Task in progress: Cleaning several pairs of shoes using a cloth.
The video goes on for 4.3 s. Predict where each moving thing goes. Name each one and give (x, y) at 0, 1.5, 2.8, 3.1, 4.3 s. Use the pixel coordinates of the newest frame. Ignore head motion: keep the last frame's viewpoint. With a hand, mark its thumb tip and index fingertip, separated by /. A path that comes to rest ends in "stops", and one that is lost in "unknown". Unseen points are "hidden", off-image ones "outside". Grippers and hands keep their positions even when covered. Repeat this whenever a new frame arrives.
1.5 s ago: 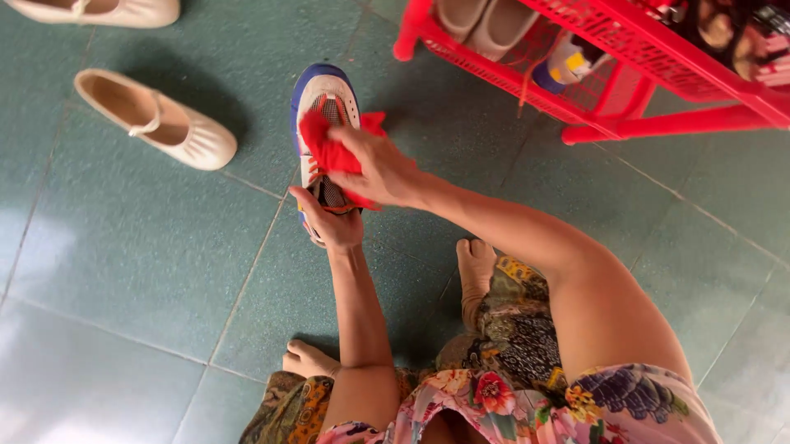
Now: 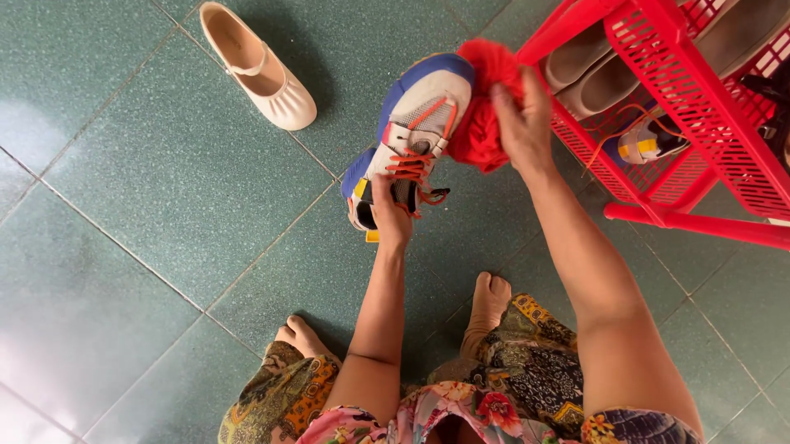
white and blue sneaker with orange laces: (409, 142) (406, 154) (413, 156) (397, 147) (354, 141)
red cloth: (484, 105) (470, 113) (468, 142) (442, 143) (428, 176)
left hand: (382, 183)/(401, 169) (397, 177)/(409, 168) (362, 173)/(397, 152) (352, 173)/(385, 151) (301, 181)/(331, 147)
right hand: (494, 89)/(494, 72) (457, 117)/(471, 83) (471, 116)/(486, 92) (421, 176)/(422, 152) (426, 198)/(423, 183)

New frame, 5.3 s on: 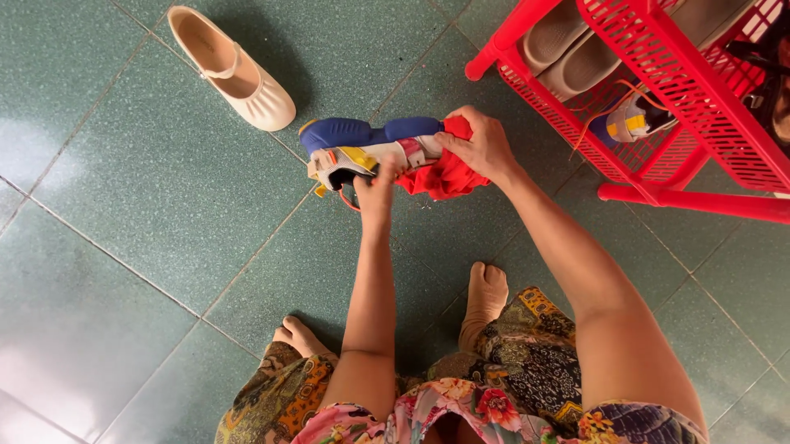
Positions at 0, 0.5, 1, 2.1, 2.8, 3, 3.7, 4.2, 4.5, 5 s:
white and blue sneaker with orange laces: (377, 150) (370, 151) (382, 159) (382, 167) (343, 165) (361, 161) (351, 157) (380, 150) (378, 154) (360, 142)
red cloth: (447, 170) (458, 111) (436, 162) (428, 121) (414, 148) (457, 158) (426, 155) (440, 150) (436, 179) (430, 192)
left hand: (397, 161)/(387, 170) (402, 167)/(401, 174) (415, 185)/(405, 186) (417, 166)/(421, 163) (419, 183)/(423, 180) (435, 194)/(437, 190) (431, 196)/(431, 194) (400, 167)/(410, 168) (388, 164)/(396, 164) (372, 164)/(384, 157)
right hand: (436, 140)/(449, 121) (454, 97)/(478, 65) (441, 150)/(442, 130) (413, 111)/(426, 103) (395, 149)/(409, 139) (417, 110)/(432, 103) (392, 166)/(400, 154) (400, 166)/(402, 156) (416, 140)/(421, 138) (394, 144)/(403, 139)

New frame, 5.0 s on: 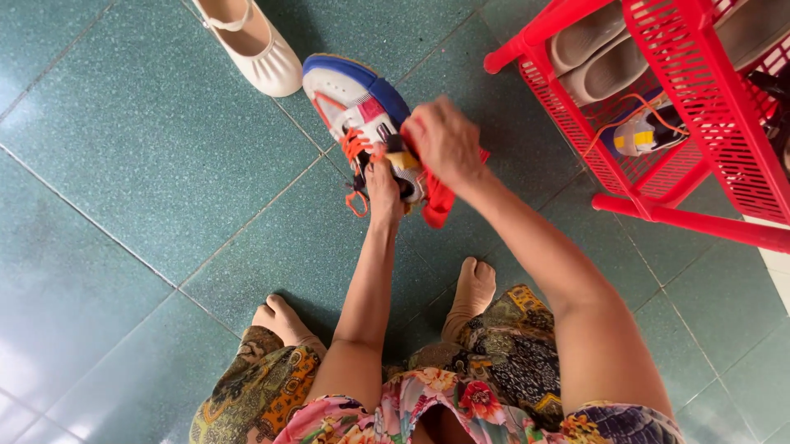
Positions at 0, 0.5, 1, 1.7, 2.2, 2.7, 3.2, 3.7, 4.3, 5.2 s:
white and blue sneaker with orange laces: (365, 127) (379, 131) (378, 132) (351, 129) (361, 126) (374, 133) (365, 123) (363, 117) (368, 113) (384, 108)
red cloth: (436, 185) (448, 180) (447, 185) (428, 159) (416, 211) (451, 160) (447, 181) (438, 183) stops
left hand: (376, 151)/(388, 145) (384, 148)/(400, 141) (372, 149)/(389, 142) (351, 146)/(377, 134) (375, 159)/(378, 155) (394, 160)/(402, 152) (411, 153)/(410, 149) (358, 143)/(354, 131) (326, 141)/(313, 129) (319, 139)/(313, 127)
right hand: (404, 132)/(414, 128) (414, 129)/(422, 129) (416, 124)/(425, 117) (398, 201)/(376, 193) (410, 211)/(391, 198) (413, 146)/(417, 126) (431, 167)/(424, 145) (434, 165)/(433, 151) (382, 159)/(391, 148) (439, 82)/(414, 88)

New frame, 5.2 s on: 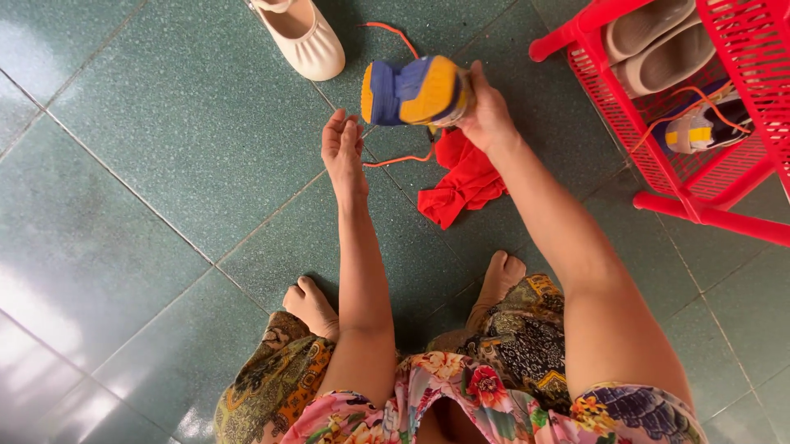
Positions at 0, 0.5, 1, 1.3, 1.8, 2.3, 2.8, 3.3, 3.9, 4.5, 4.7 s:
white and blue sneaker with orange laces: (415, 92) (481, 41) (422, 130) (404, 114) (436, 120) (435, 109) (457, 65) (403, 130) (364, 139) (367, 139) (371, 141)
left hand: (347, 123)/(342, 110) (349, 118)/(345, 106) (377, 134)/(362, 131) (355, 123)/(331, 109) (340, 122)/(333, 105) (338, 122)/(334, 106) (343, 123)/(340, 108) (390, 130)/(384, 129) (345, 168)/(380, 118) (339, 160)/(382, 125) (341, 157)/(387, 122)
right hand: (474, 67)/(448, 73) (520, 40)/(494, 48) (461, 87)/(455, 80) (433, 114)/(428, 80) (454, 106)/(452, 87) (461, 94)/(460, 91) (469, 69)/(467, 66) (424, 126)/(430, 110) (410, 179)/(407, 161) (406, 191)/(379, 141) (406, 173)/(385, 136)

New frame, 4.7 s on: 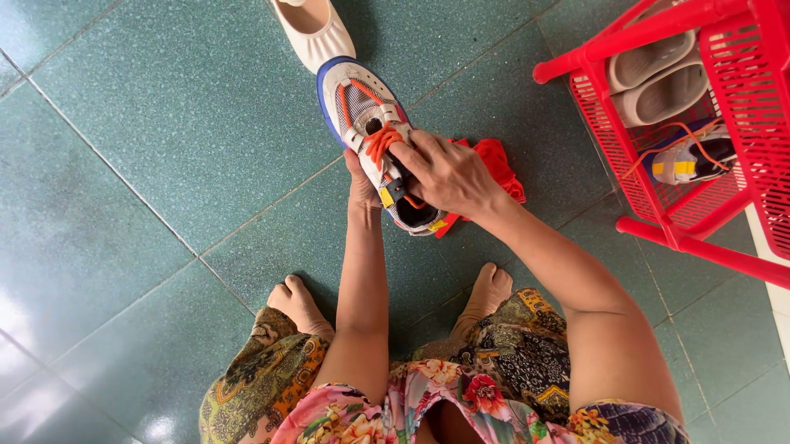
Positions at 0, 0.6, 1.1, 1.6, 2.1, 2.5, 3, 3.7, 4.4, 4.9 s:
white and blue sneaker with orange laces: (375, 142) (374, 129) (377, 121) (386, 132) (398, 137) (388, 136) (394, 144) (388, 147) (385, 155) (386, 157)
left hand: (342, 155)/(389, 126) (359, 141)/(379, 117) (387, 161)/(372, 117) (386, 180)/(387, 126) (394, 185)/(405, 126) (393, 176)/(404, 117) (388, 180)/(407, 121) (363, 168)/(393, 131) (346, 160)/(388, 122) (353, 156)/(387, 129)
right hand: (410, 176)/(397, 137) (438, 146)/(451, 147) (446, 152)/(428, 149) (443, 173)/(409, 146) (449, 171)/(418, 159) (435, 182)/(408, 167) (434, 179)/(408, 163) (417, 176)/(403, 170) (411, 202)/(401, 192) (409, 221)/(410, 207)

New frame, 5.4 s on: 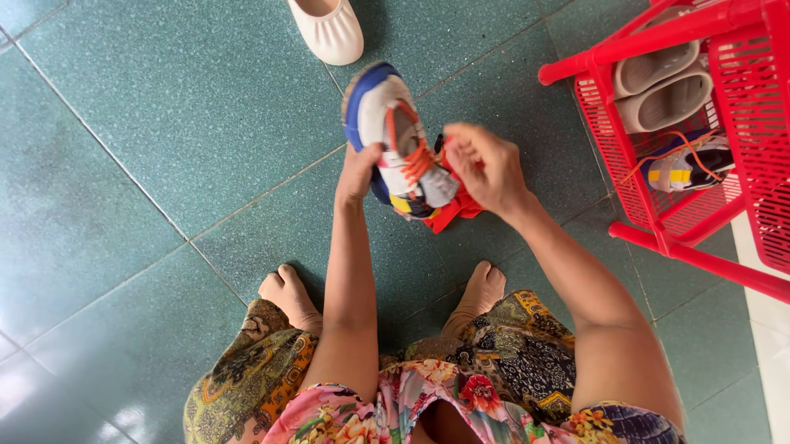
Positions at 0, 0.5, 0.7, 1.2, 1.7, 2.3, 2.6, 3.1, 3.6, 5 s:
white and blue sneaker with orange laces: (395, 142) (425, 121) (426, 115) (443, 73) (581, 40) (490, 42) (500, 39) (526, 42) (456, 61) (527, 170)
left hand: (376, 146)/(384, 117) (452, 161)/(419, 86) (441, 155)/(403, 81) (311, 108)/(312, 93) (312, 115)/(311, 101) (324, 116)/(330, 103) (329, 115)/(335, 102) (334, 118)/(343, 107) (338, 117)/(346, 106) (470, 209)/(479, 183)
right hand: (450, 163)/(447, 140) (459, 137)/(461, 95) (486, 108)/(483, 83) (528, 80)/(527, 58) (592, 93)/(690, 41) (505, 91)/(542, 47) (465, 113)/(491, 75) (517, 85)/(560, 50) (465, 121)/(484, 94) (619, 144)/(635, 141)

